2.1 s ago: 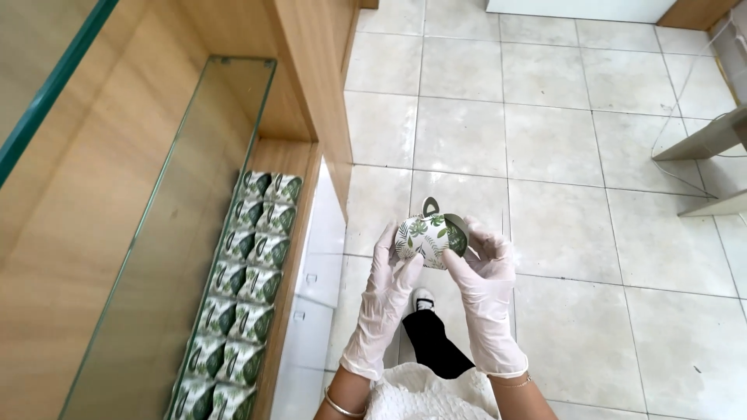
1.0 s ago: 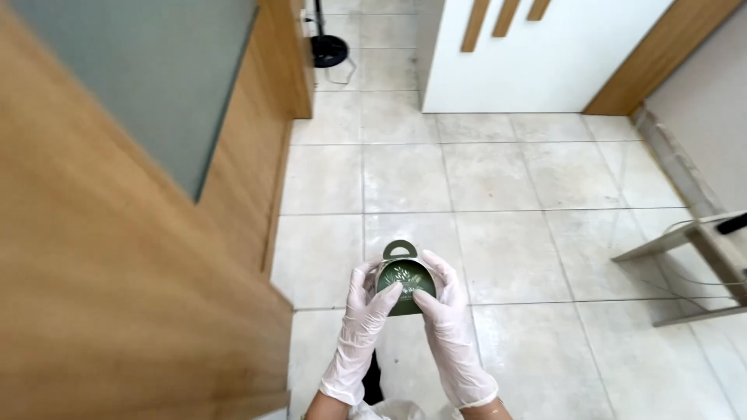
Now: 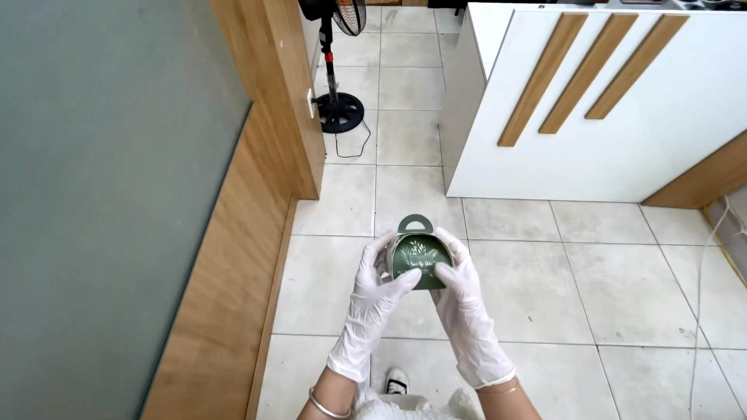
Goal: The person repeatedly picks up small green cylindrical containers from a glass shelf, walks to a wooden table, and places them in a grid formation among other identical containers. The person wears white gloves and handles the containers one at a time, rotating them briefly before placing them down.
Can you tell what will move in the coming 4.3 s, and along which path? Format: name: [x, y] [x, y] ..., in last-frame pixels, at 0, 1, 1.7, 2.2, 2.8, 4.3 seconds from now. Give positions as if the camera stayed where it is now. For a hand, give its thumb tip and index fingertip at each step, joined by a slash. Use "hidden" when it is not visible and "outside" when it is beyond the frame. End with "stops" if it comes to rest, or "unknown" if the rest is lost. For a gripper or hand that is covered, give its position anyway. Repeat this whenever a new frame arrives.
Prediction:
green and white leaf-patterned gift box: [419, 258] [421, 11] outside outside outside outside
left hand: [416, 274]/[395, 233] [407, 10]/[402, 5] outside outside outside outside
right hand: [441, 265]/[440, 232] [418, 27]/[445, 18] outside outside outside outside

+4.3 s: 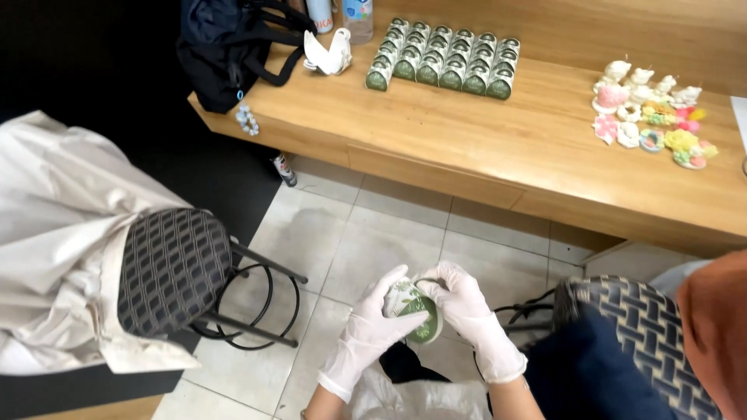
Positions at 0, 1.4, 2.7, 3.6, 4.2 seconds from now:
green and white leaf-patterned gift box: [412, 310] [405, 80] [401, 92] [400, 93] [399, 74]
left hand: [423, 319]/[401, 268] [378, 74]/[382, 47] [377, 80]/[380, 72] [379, 88]/[376, 59] [376, 80]/[361, 40]
right hand: [423, 285]/[421, 283] [406, 83]/[408, 78] [403, 93]/[404, 90] [405, 95]/[405, 91] [403, 76]/[413, 59]

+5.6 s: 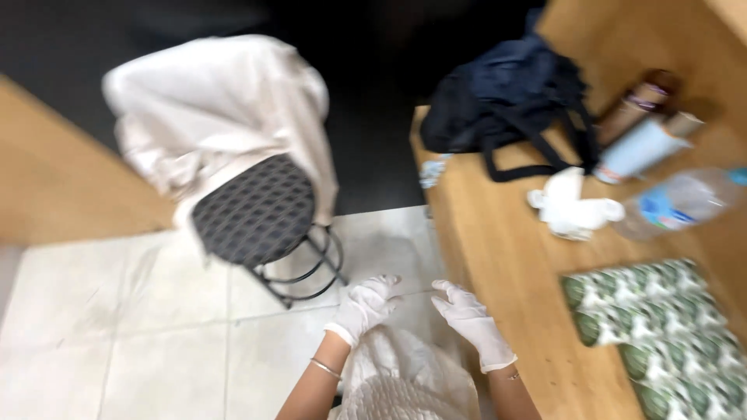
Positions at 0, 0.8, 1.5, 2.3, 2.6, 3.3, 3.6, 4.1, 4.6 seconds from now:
left hand: [399, 301]/[397, 281] outside outside outside outside unknown
right hand: [435, 301]/[437, 285] [118, 401]/[96, 388] outside outside outside unknown

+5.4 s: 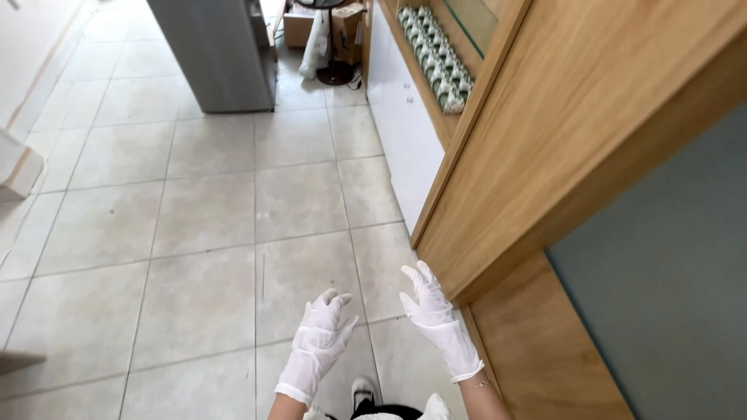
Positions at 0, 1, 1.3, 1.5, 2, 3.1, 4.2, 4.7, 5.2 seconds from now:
green and white leaf-patterned gift box: [452, 103] [452, 103] [452, 103] [452, 103] [453, 99] [429, 21] [417, 17] [424, 17] [427, 21]
left hand: [353, 321]/[347, 295] [370, 84]/[376, 69] [385, 70]/[395, 55] [394, 56]/[402, 44] [407, 58]/[416, 52] [421, 17]/[447, 21] [398, 10]/outside [402, 21]/[433, 5] [414, 24]/[439, 31]
right hand: [403, 297]/[407, 269] [406, 120]/[417, 110] [442, 103]/[453, 101] [455, 94]/[468, 89] [457, 99]/[462, 100] [436, 21]/[445, 39] [411, 26]/[421, 38] [399, 6]/[419, 37] [393, 20]/[404, 13]

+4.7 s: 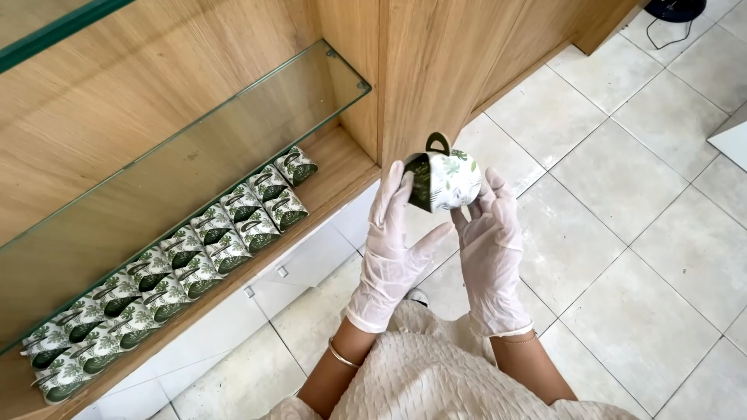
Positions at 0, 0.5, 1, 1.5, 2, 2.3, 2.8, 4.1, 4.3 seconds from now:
green and white leaf-patterned gift box: [442, 180] [424, 182] [441, 190] [446, 195] [440, 199] [453, 185] [431, 184] [436, 219] [432, 223]
left hand: [450, 226]/[407, 173] [439, 205]/[400, 170] [419, 199]/[417, 169] [428, 209]/[419, 177] [424, 212]/[414, 180] [428, 215]/[393, 171] [431, 221]/[424, 178] [432, 238]/[419, 207] [425, 243]/[415, 212]
right hand: [505, 212]/[493, 171] [458, 245]/[470, 214] [454, 208]/[466, 164] [464, 208]/[477, 170] [457, 213]/[473, 173] [444, 211]/[518, 168] [411, 235]/[514, 182] [454, 235]/[477, 188] [448, 238]/[473, 193]

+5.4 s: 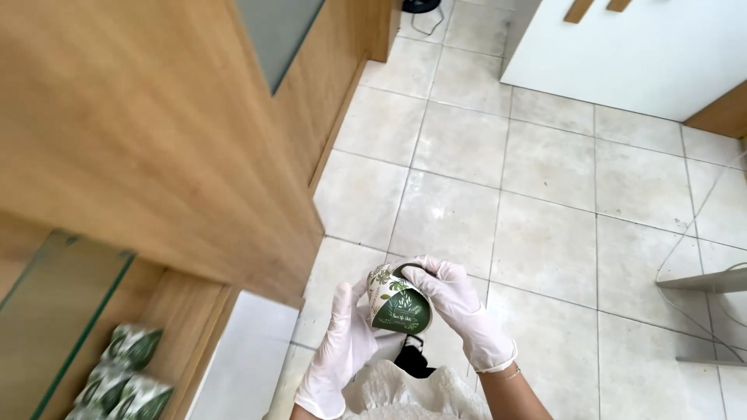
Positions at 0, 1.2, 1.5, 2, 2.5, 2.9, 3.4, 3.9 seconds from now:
green and white leaf-patterned gift box: [399, 300] [454, 16] outside outside outside outside outside outside
left hand: [338, 286]/[385, 276] [463, 14]/[454, 5] outside outside outside outside outside outside
right hand: [406, 269]/[396, 270] [485, 13]/[481, 14] outside outside outside outside outside outside

